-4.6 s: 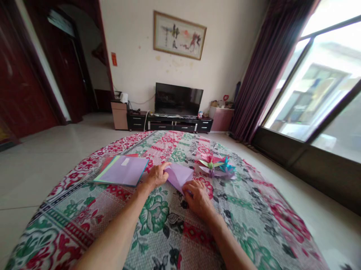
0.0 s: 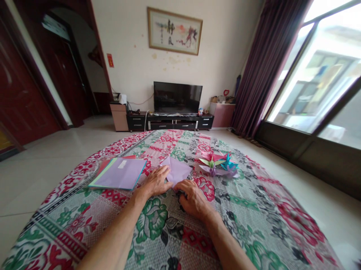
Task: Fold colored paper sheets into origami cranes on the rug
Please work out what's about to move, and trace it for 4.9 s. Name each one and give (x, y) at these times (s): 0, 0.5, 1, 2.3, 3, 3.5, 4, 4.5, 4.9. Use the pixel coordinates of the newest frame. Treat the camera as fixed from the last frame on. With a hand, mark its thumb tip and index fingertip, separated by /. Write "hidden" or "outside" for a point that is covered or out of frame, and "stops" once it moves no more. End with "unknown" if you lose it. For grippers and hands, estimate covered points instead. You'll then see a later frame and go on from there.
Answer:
folded purple origami paper: (177, 170) (177, 170) (177, 170) (176, 169) (175, 168) (175, 168) (172, 167) (170, 171) (173, 177)
left hand: (170, 183)/(171, 170) (169, 182)/(171, 170) (170, 181)/(171, 170) (166, 174)/(169, 169) (159, 165)/(163, 165) (157, 164)/(164, 161) (161, 172)/(167, 168) (165, 183)/(169, 174) (159, 183)/(165, 183)
right hand: (184, 197)/(173, 192) (182, 198)/(170, 193) (182, 199)/(170, 194) (172, 190)/(169, 190) (173, 190)/(169, 191) (174, 189)/(169, 188) (183, 184)/(182, 168) (178, 177)/(172, 171) (188, 181)/(181, 181)

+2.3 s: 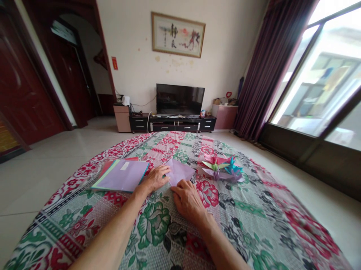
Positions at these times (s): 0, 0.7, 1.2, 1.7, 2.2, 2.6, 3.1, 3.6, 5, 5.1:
folded purple origami paper: (179, 172) (178, 171) (178, 171) (175, 170) (173, 174) (176, 180) (176, 182) (181, 183) stops
left hand: (169, 177)/(172, 172) (162, 168)/(166, 168) (160, 167)/(166, 163) (164, 174)/(170, 170) (168, 186)/(172, 177) (162, 186)/(168, 186) (165, 191)/(170, 191) (168, 183)/(173, 174) (174, 186)/(173, 178) (174, 187)/(174, 178)
right hand: (175, 194)/(172, 193) (176, 194)/(172, 194) (177, 193)/(172, 191) (187, 188)/(185, 171) (181, 180)/(175, 174) (192, 185)/(184, 184) (197, 208)/(185, 201) (185, 209)/(182, 207) (188, 212)/(178, 213) (188, 213)/(178, 213)

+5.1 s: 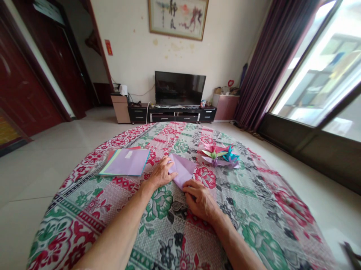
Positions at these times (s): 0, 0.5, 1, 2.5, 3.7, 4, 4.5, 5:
left hand: (176, 173)/(175, 166) (180, 178)/(178, 168) (177, 184)/(179, 173) (180, 178)/(180, 173) (179, 182)/(182, 173) (179, 181)/(181, 172) (179, 180)/(181, 171) (178, 179)/(181, 170)

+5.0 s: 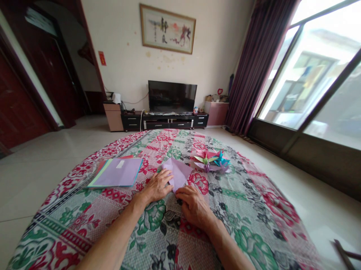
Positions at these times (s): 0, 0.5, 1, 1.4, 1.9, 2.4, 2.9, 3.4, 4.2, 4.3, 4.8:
left hand: (171, 186)/(174, 177) (171, 187)/(174, 177) (173, 189)/(174, 177) (173, 189)/(174, 177) (172, 189)/(174, 177) (171, 185)/(173, 176) (171, 184)/(172, 174) (171, 184)/(173, 172) (169, 180)/(172, 171) (168, 178)/(172, 170) (164, 170)/(167, 167)
right hand: (185, 203)/(174, 200) (185, 203)/(174, 201) (185, 204)/(174, 201) (183, 204)/(171, 195) (183, 204)/(171, 196) (183, 204)/(172, 199) (184, 205)/(172, 199) (184, 204)/(172, 199) (175, 188)/(170, 186) stops

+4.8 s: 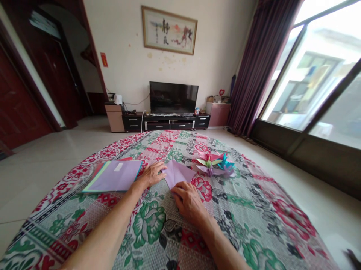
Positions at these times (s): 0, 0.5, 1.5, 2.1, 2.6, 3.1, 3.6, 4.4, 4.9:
folded purple origami paper: (178, 173) (177, 173) (172, 174) (174, 177) (177, 181) (174, 178) (174, 178) (176, 174) (176, 173)
left hand: (164, 174)/(167, 170) (160, 168)/(164, 168) (164, 180)/(169, 180) (158, 186)/(166, 180) (158, 189)/(172, 186) (164, 189)/(171, 190) (163, 181)/(168, 170) (166, 173)/(167, 174) (168, 175)/(168, 172)
right hand: (175, 194)/(171, 193) (175, 194)/(171, 192) (183, 188)/(180, 171) (189, 185)/(181, 184) (190, 194)/(181, 192) (182, 194)/(175, 187) (178, 195)/(177, 197) (179, 186)/(179, 191) (178, 185)/(177, 190)

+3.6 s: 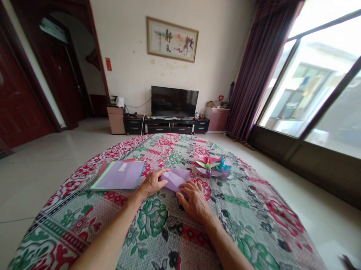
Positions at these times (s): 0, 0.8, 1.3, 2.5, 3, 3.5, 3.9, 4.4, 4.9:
left hand: (165, 181)/(170, 171) (167, 174)/(169, 175) (170, 176)/(169, 173) (170, 176)/(169, 170) (171, 179)/(171, 177) (171, 185)/(170, 174) stops
right hand: (179, 193)/(178, 196) (180, 186)/(179, 191) (179, 185)/(178, 190) (183, 200)/(173, 195) stops

